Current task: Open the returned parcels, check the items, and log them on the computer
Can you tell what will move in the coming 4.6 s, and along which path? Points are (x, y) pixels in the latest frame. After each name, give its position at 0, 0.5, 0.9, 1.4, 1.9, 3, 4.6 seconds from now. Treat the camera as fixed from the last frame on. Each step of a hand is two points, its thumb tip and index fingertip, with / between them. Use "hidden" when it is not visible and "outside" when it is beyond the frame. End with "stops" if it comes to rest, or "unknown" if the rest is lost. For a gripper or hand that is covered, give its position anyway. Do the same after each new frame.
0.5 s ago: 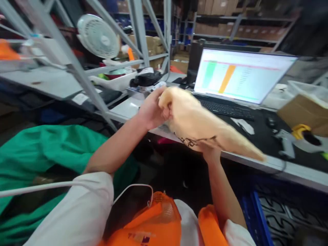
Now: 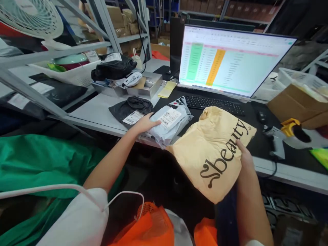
cream Sbeauty cloth bag: (214, 150) (212, 144) (212, 145) (203, 134) (141, 114) stops
light grey plastic mailer: (170, 121) (168, 125) (173, 126) (104, 110) hidden (212, 115) hidden
grey barcode scanner: (276, 141) (276, 141) (276, 141) (276, 141) (276, 141) (267, 141) (280, 143)
left hand: (161, 122)/(156, 115) (158, 127)/(157, 126) (165, 132)/(160, 123) (99, 141)/(89, 118) unknown
right hand: (235, 139)/(228, 136) (233, 138)/(234, 133) (222, 138)/(228, 132) (212, 115)/(209, 112) (204, 109)/(199, 109) (257, 149)/(252, 144) (233, 117)/(235, 119)

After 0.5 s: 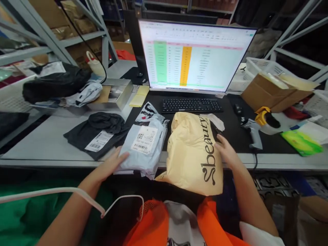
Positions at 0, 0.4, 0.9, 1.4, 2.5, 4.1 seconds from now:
cream Sbeauty cloth bag: (195, 153) (194, 154) (181, 149) (99, 144) stops
light grey plastic mailer: (143, 142) (149, 143) (22, 163) hidden (189, 123) hidden
grey barcode scanner: (254, 133) (254, 133) (254, 133) (254, 133) (245, 143) (256, 135)
left hand: (129, 150)/(131, 146) (137, 156)/(134, 142) (21, 217)/outside unknown
right hand: (214, 141)/(215, 134) (204, 144)/(209, 134) (188, 124)/(184, 121) (178, 119)/(174, 119) (237, 155)/(232, 148) (212, 116)/(214, 117)

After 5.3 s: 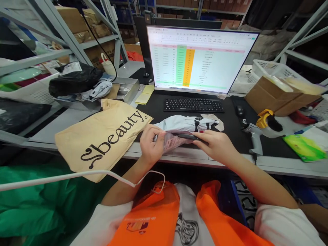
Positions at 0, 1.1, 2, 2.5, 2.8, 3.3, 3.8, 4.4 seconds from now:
light grey plastic mailer: (182, 131) (175, 137) (179, 142) (193, 140) (184, 133) (186, 127) (182, 127) (178, 129)
black utility knife: (187, 136) (228, 133) (228, 133) (223, 129) (237, 126) (189, 133) (230, 121) (227, 130)
left hand: (164, 130)/(161, 137) (185, 127)/(174, 132) (188, 127)/(176, 132) (180, 159)/(175, 156) (165, 130)/(167, 131) (169, 126)/(167, 132) (179, 127)/(170, 126) (185, 122)/(174, 128)
right hand: (200, 138)/(196, 131) (179, 135)/(180, 124) (191, 140)/(190, 140) (225, 133)/(227, 134) (237, 131)/(239, 127) (193, 139)/(189, 131) (233, 124)/(233, 121) (180, 127)/(181, 126)

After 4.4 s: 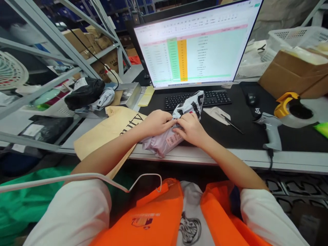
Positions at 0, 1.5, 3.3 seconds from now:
light grey plastic mailer: (172, 130) (174, 130) (226, 140)
left hand: (178, 122)/(167, 128) (158, 148)/(150, 158) unknown
right hand: (173, 128)/(176, 125) (188, 129)/(189, 122) (268, 160)/(264, 161)

